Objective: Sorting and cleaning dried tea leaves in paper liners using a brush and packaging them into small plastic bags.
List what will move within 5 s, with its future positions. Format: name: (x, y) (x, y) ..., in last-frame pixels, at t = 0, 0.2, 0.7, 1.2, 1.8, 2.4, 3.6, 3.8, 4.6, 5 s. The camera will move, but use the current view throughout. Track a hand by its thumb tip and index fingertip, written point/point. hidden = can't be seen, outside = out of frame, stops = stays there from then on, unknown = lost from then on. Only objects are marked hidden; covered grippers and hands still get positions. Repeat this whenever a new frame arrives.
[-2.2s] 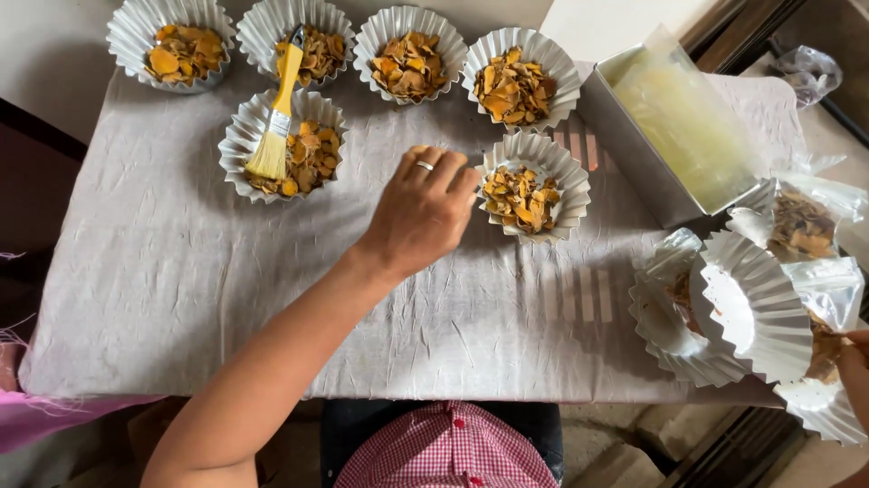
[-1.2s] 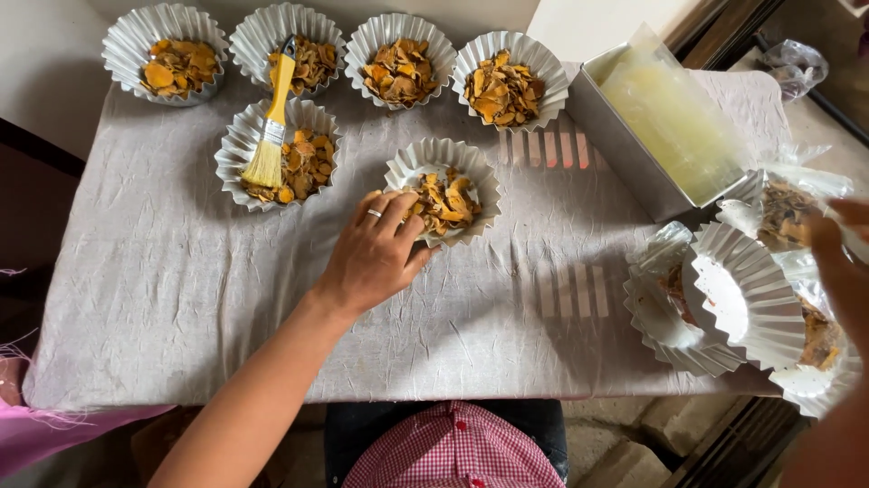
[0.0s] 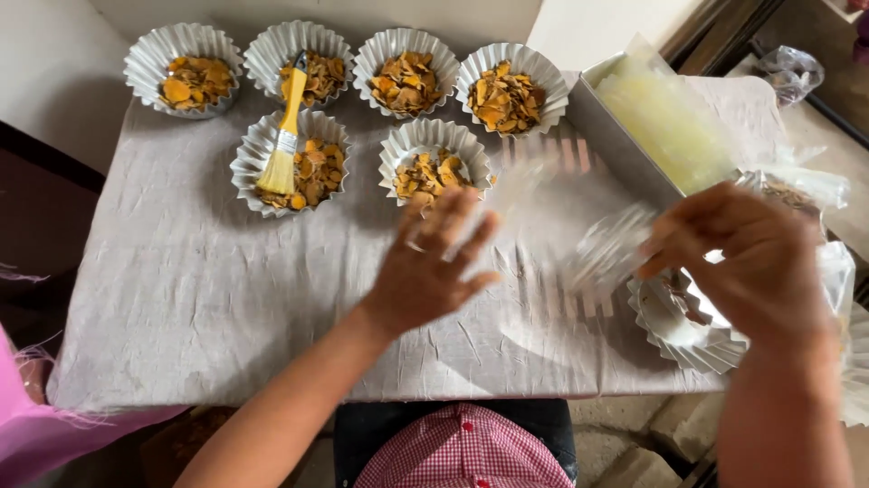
small clear plastic bag: (608, 252) (557, 239) (515, 228) (511, 231) (490, 249) (507, 188) (504, 172) (486, 169) stops
bunch of dried orange-brown slices: (432, 178) (432, 178) (432, 178) (432, 178) (432, 178) (432, 178) (428, 140) (436, 133) (459, 146) (487, 187)
left hand: (503, 268)/(488, 214) (537, 261)/(538, 213) (523, 263)/(519, 203) (483, 234)/(504, 232) (495, 257)/(491, 249) (449, 190)/(448, 182) (433, 156)/(433, 136) (442, 148)/(443, 124) (464, 148)/(471, 129) (465, 142)/(479, 133)
right hand: (660, 222)/(665, 224) (603, 255)/(608, 231) (472, 292)/(551, 157) (482, 272)/(532, 165) (470, 292)/(495, 186) (485, 235)/(503, 144) (482, 200)/(517, 121) (471, 199)/(508, 121) (452, 199)/(506, 127) (456, 195)/(509, 126)

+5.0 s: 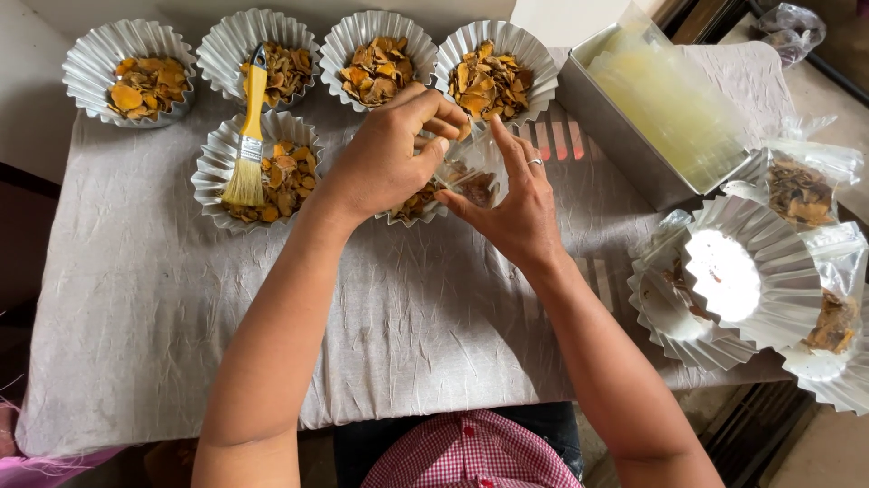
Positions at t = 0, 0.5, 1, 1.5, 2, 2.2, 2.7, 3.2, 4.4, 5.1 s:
fluted metal tin: (411, 187) (411, 187) (411, 187) (404, 170) (402, 174) stops
small clear plastic bag: (472, 171) (485, 164) (503, 159) (488, 167) (486, 174) (484, 174) (470, 176) (463, 182) (466, 179) (482, 167)
bunch of dried orange-brown slices: (474, 187) (476, 175) (502, 179) (495, 188) (495, 193) (493, 193) (480, 196) (473, 203) (467, 183) (480, 183)
left hand: (445, 141)/(460, 130) (458, 133)/(459, 127) (407, 162)/(416, 149) (415, 194)/(415, 172) (403, 190)/(417, 176) (405, 178)/(413, 162) (426, 177)/(434, 144) (430, 163)/(435, 154) (464, 170)/(457, 137) (402, 208)/(407, 181)
right hand: (441, 197)/(494, 118) (454, 193)/(514, 114) (468, 181)/(528, 105) (456, 192)/(505, 110) (455, 210)/(491, 120) (455, 209)/(489, 121) (444, 212)/(478, 125) (438, 215)/(472, 128) (439, 211)/(491, 121) (447, 197)/(502, 113)

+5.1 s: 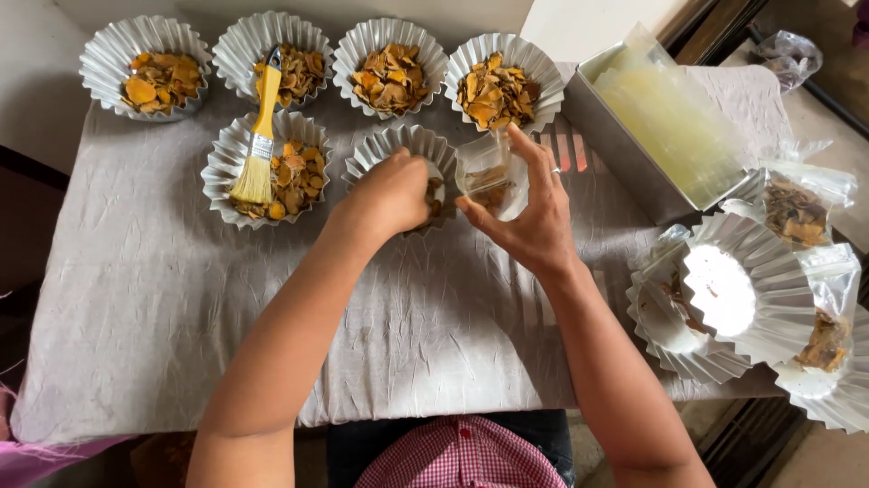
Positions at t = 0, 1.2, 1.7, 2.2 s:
fluted metal tin: (405, 178) (426, 189) stops
small clear plastic bag: (490, 175) (491, 175) (493, 178) (475, 195)
left hand: (409, 213)/(414, 186) (424, 216)/(433, 204) (405, 191)/(419, 188) (423, 177)/(445, 169)
right hand: (455, 203)/(512, 124) (460, 205)/(511, 123) (461, 207)/(504, 129) (453, 211)/(486, 141)

